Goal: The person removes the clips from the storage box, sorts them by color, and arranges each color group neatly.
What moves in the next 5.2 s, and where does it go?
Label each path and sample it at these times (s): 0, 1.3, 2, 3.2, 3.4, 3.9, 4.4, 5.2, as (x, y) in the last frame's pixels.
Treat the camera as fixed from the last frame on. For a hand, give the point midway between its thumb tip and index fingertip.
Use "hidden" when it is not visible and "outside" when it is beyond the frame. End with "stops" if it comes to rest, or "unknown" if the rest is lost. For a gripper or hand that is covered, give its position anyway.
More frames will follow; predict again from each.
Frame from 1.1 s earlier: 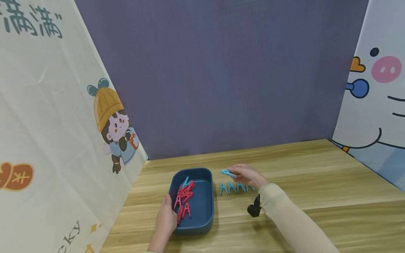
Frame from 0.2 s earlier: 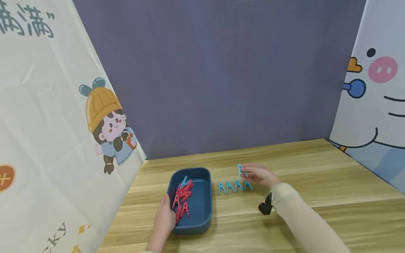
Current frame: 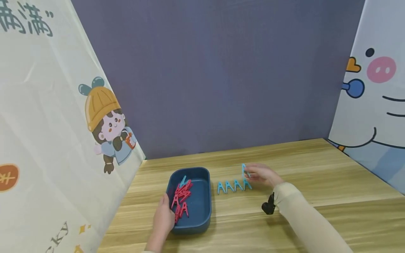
light blue clothes clip: (245, 170) (256, 179) (256, 181) (256, 178) stops
right hand: (248, 170) (258, 181) (260, 182) (238, 155) (230, 154) (214, 154) (203, 159) (188, 166)

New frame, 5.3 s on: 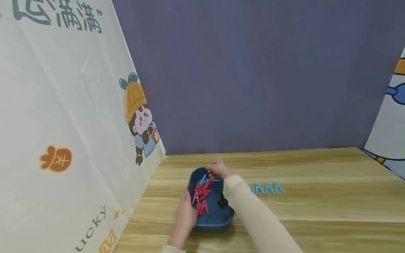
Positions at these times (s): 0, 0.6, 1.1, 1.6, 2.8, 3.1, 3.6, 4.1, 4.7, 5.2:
light blue clothes clip: (203, 180) (203, 180) (203, 182) (203, 180) (210, 174) (210, 175) (214, 173) (219, 171) (228, 170) (241, 168)
right hand: (207, 169) (205, 175) (203, 176) (207, 177) (212, 170) (213, 170) (217, 169) (223, 170) (232, 169) (244, 169)

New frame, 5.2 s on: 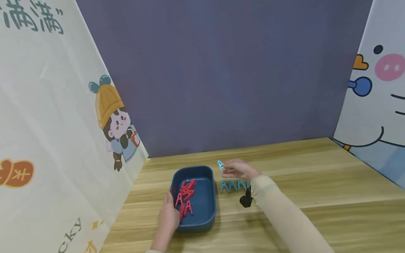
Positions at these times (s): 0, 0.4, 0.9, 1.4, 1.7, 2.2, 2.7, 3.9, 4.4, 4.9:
light blue clothes clip: (221, 166) (230, 164) (242, 163) (255, 164) (261, 166) (268, 173) (269, 180) stops
right hand: (225, 167) (234, 165) (247, 164) (259, 165) (265, 168) (271, 176) (274, 183) (275, 180) (268, 170) (253, 163)

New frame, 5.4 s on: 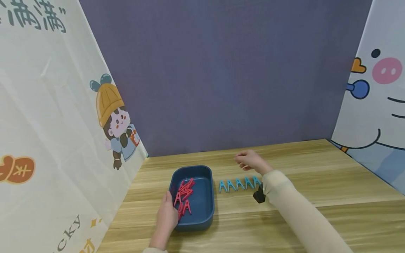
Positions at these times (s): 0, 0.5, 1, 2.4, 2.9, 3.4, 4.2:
right hand: (237, 158) (222, 160) (207, 167) (181, 194) (182, 202) (181, 207) (182, 213)

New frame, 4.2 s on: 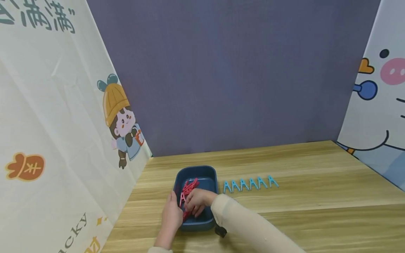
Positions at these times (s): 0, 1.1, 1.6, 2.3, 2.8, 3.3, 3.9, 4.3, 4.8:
red clothes clip: (185, 214) (186, 213) (188, 208) (186, 200) (185, 193) (191, 192) (192, 190) (193, 189) (196, 185)
right hand: (187, 212) (187, 217) (188, 209) (191, 202) (190, 194) (195, 192) (196, 191) (197, 189) (199, 186)

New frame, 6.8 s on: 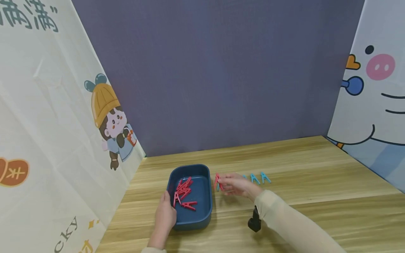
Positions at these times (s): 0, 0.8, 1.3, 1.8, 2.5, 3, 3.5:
red clothes clip: (218, 183) (222, 193) (223, 197) (223, 198) stops
right hand: (220, 183) (225, 196) (226, 200) (226, 202) (226, 202) (225, 194) (212, 186)

